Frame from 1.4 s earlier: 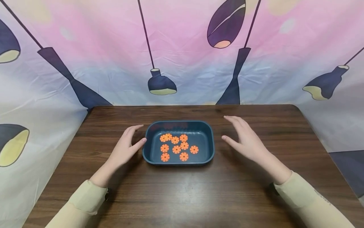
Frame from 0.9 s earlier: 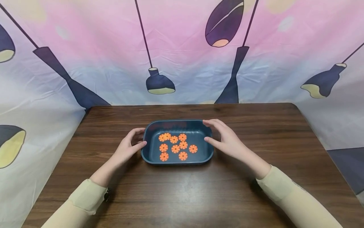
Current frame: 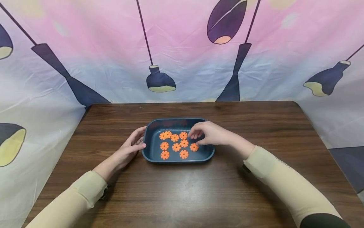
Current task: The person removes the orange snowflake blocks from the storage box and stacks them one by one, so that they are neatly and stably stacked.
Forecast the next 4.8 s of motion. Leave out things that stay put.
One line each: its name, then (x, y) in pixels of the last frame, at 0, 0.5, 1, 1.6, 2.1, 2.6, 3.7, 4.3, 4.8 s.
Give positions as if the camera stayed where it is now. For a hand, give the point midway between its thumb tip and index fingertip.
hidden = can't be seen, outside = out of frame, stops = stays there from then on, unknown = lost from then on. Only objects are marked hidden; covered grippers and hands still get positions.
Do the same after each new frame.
orange snowflake block: (194, 147) (194, 147) (193, 147) (193, 148) (189, 143) (202, 131) (226, 141) stops
right hand: (188, 141) (187, 146) (187, 148) (186, 148) (185, 142) (198, 128) (222, 138) stops

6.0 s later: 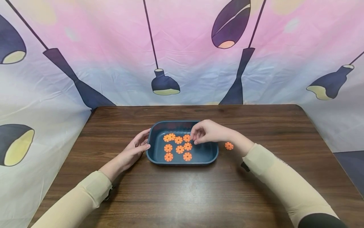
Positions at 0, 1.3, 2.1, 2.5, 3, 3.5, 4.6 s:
orange snowflake block: (188, 156) (187, 156) (187, 156) (188, 153) (199, 138) (216, 135) (229, 145)
right hand: (189, 142) (181, 158) (182, 158) (182, 151) (194, 135) (212, 132) (226, 142)

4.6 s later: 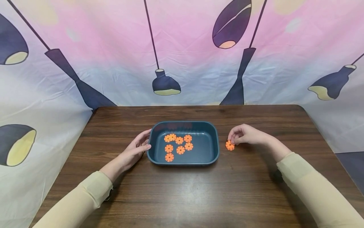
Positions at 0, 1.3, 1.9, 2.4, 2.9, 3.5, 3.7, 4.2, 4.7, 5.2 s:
right hand: (227, 143) (226, 140) (217, 130) (201, 131) (189, 137) (183, 143) (182, 144) (182, 149) (181, 151) (181, 153)

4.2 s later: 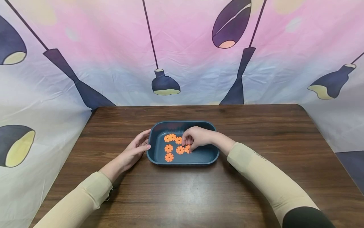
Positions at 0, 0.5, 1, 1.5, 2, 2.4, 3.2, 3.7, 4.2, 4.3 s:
orange snowflake block: (188, 149) (188, 150) (187, 152) (189, 149) (200, 138) (213, 132) (231, 140) (230, 145) stops
right hand: (182, 149) (181, 151) (181, 153) (184, 147) (196, 136) (209, 130) (228, 137) (226, 141) stops

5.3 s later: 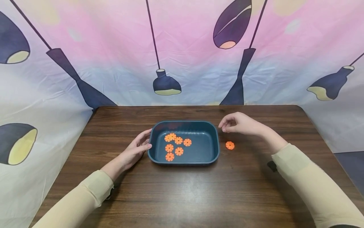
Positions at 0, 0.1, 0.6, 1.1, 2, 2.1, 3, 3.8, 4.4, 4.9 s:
orange snowflake block: (188, 142) (188, 142) (188, 142) (188, 142) (188, 142) (188, 142) (188, 144) (191, 141) (207, 136) (223, 135)
right hand: (218, 129) (214, 129) (197, 131) (190, 136) (182, 143) (181, 143) (180, 147) (185, 141) (203, 134) (220, 133)

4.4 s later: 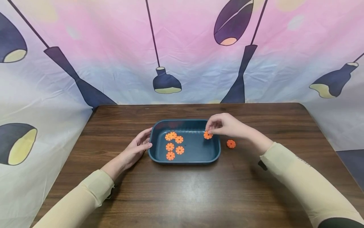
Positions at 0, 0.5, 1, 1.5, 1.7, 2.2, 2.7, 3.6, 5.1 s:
orange snowflake block: (208, 135) (224, 134) (231, 140) (231, 143) (231, 143) (231, 143) (231, 143) (231, 144) hidden
right hand: (203, 132) (221, 132) (228, 137) (228, 140) (228, 140) (227, 140) (227, 140) (224, 134) (181, 137)

